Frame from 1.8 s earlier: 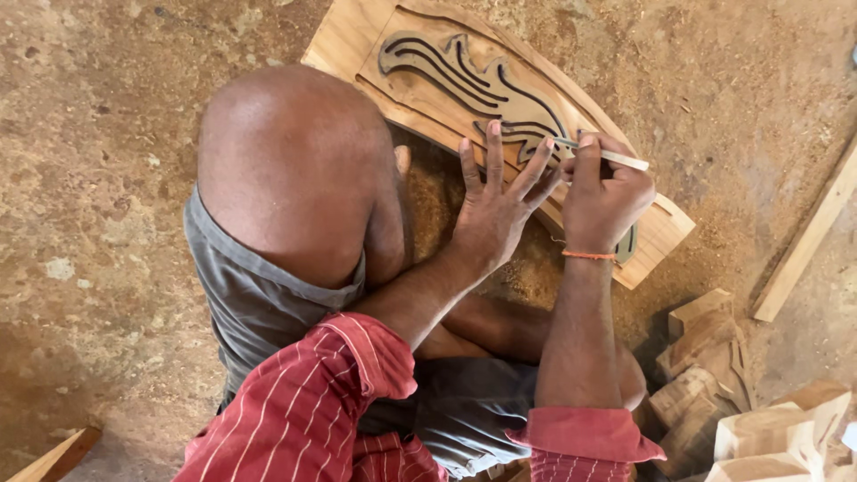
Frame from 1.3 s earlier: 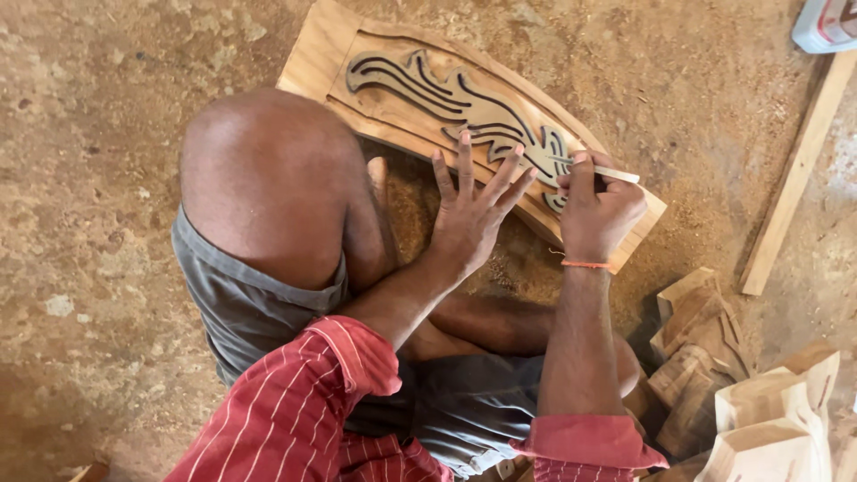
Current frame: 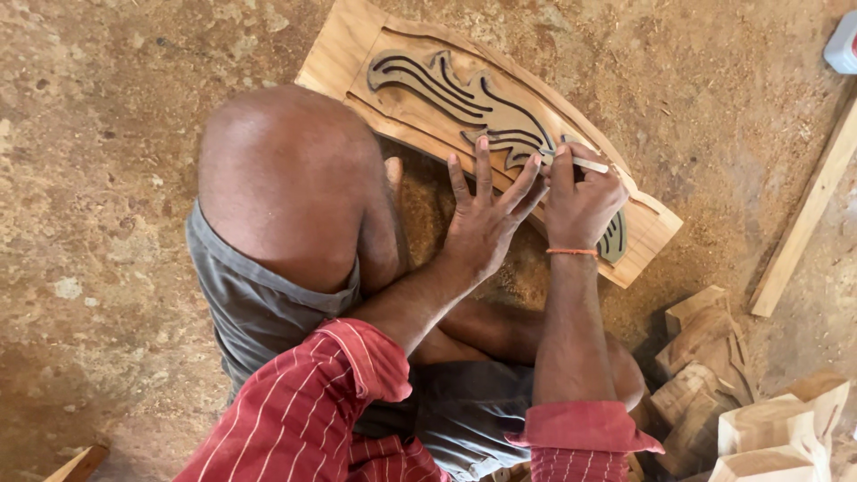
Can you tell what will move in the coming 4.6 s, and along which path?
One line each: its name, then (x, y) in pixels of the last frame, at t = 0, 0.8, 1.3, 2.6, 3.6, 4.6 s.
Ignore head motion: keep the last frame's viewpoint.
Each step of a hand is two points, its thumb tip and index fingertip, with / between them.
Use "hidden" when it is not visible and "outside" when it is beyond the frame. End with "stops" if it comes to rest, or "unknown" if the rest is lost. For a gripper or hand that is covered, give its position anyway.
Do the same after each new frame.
white ballpoint pen: (576, 161) (545, 150) (544, 153) (535, 148) (534, 152) (524, 154)
left hand: (507, 224)/(546, 176) (520, 236)/(535, 194) (515, 236)/(537, 188) (516, 228)/(536, 175) (518, 231)/(532, 178) (517, 232)/(521, 172)
right hand: (565, 144)/(563, 144) (539, 136)/(534, 136) (537, 138)/(530, 137) (525, 135)/(521, 135) (525, 139)/(522, 136) (514, 140)/(511, 136)

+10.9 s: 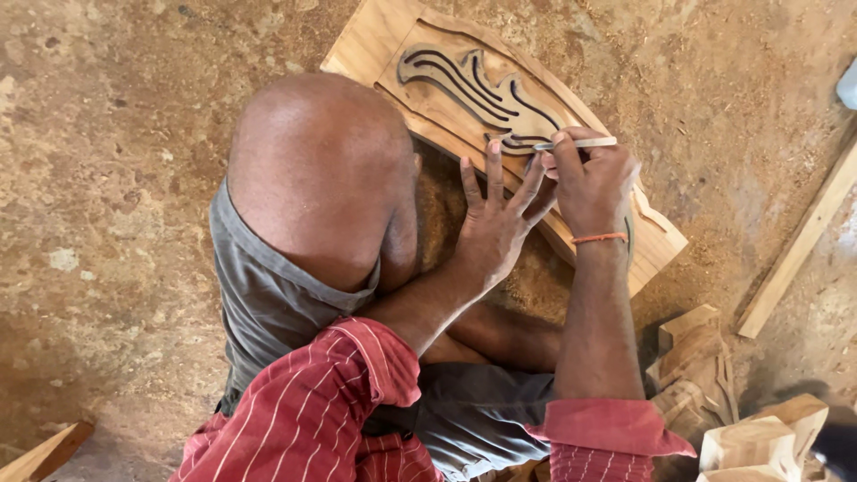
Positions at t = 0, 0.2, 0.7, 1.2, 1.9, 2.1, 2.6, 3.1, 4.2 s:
white ballpoint pen: (576, 143) (578, 144) (579, 146) (537, 135) (560, 145) (565, 147) (573, 156) stops
left hand: (522, 226)/(561, 181) (515, 224)/(563, 186) (509, 229)/(558, 185) (474, 221)/(513, 183) (480, 222)/(535, 177) stops
right hand: (564, 133)/(555, 134) (565, 134)/(558, 137) (566, 136)/(559, 137) (525, 127)/(519, 141) (551, 136)/(543, 141) (555, 138)/(544, 146) (563, 145)/(554, 149) (563, 145)/(552, 154) (561, 146)/(553, 157)

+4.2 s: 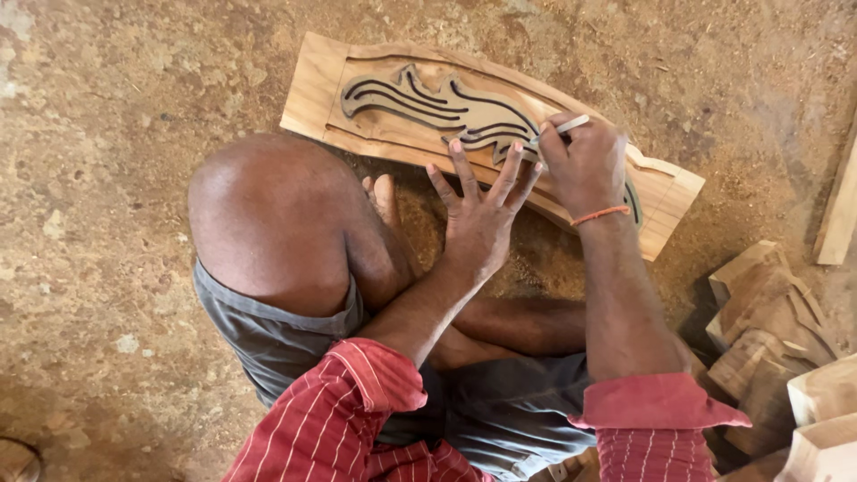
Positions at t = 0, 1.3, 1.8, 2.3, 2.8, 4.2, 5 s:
white ballpoint pen: (558, 130) (702, 232) (704, 244) (699, 251) (697, 254) (674, 240) (642, 228)
left hand: (493, 223)/(537, 163) (474, 310)/(512, 241) (479, 422)/(520, 349) (486, 437)/(522, 362) (515, 417)/(528, 366) (526, 319)/(548, 261) (510, 177)/(546, 109)
right hand: (548, 122)/(545, 135) (707, 215)/(684, 210) (730, 262)/(708, 252) (730, 268)/(700, 258) (730, 287)/(683, 285) (678, 222)/(655, 220) (648, 210)/(626, 210)

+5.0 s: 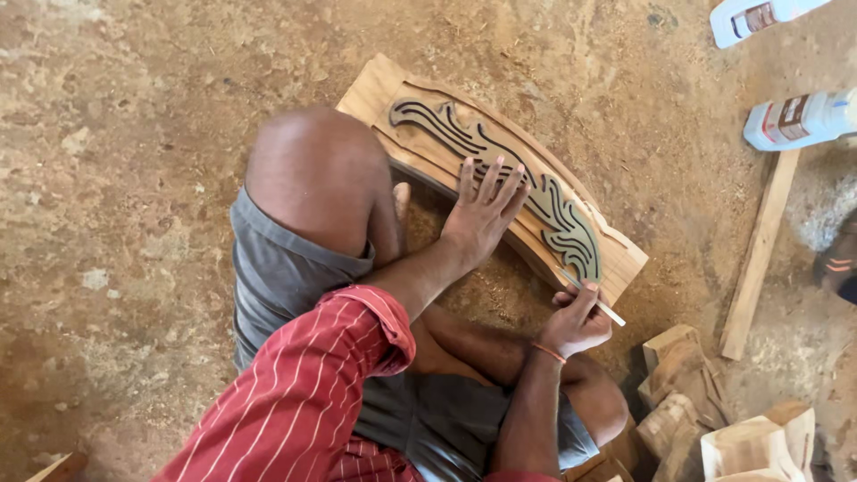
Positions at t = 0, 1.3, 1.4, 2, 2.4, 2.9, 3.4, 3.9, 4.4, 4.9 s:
white ballpoint pen: (592, 297) (549, 167) (546, 167) (530, 156) (524, 158) (513, 156) (505, 151) (505, 140) (510, 124) (506, 116)
left hand: (490, 230)/(530, 181) (520, 254)/(543, 210) (520, 253)/(542, 214) (507, 272)/(525, 238) (516, 265)/(524, 233) (517, 261)/(521, 224) (519, 256)/(527, 210) (525, 256)/(533, 209) (527, 264)/(536, 231) (526, 264)/(542, 227)
right hand: (599, 282)/(580, 280) (541, 156)/(535, 157) (536, 155)/(530, 157) (519, 145)/(515, 150) (513, 148)/(511, 150) (501, 145)/(499, 143) (494, 137)/(492, 137) (494, 124)/(490, 127) (497, 112)/(496, 119) (498, 105)/(492, 120)

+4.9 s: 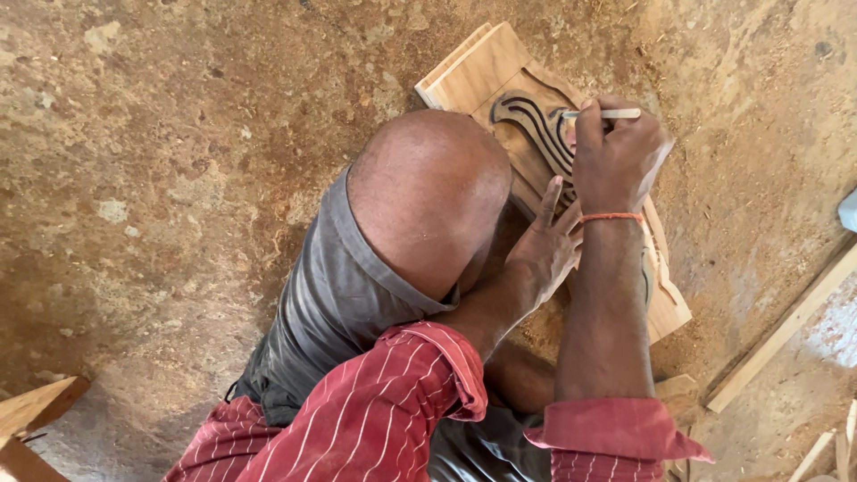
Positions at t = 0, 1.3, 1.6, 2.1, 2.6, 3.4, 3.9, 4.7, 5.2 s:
white ballpoint pen: (601, 114) (605, 130) (604, 135) (595, 131) (599, 137) (591, 134) (599, 135) (597, 143) (605, 152)
left hand: (556, 271)/(585, 236) (564, 262)/(585, 209) (563, 255)/(591, 205) (562, 252)/(588, 203) unknown
right hand: (598, 99)/(583, 112) (598, 112)/(591, 112) (599, 113)/(590, 112) (594, 111)/(584, 117) (594, 115)/(586, 113) (588, 116)/(575, 123) (594, 116)/(586, 114) (589, 123)/(584, 117) (595, 138)/(587, 138)

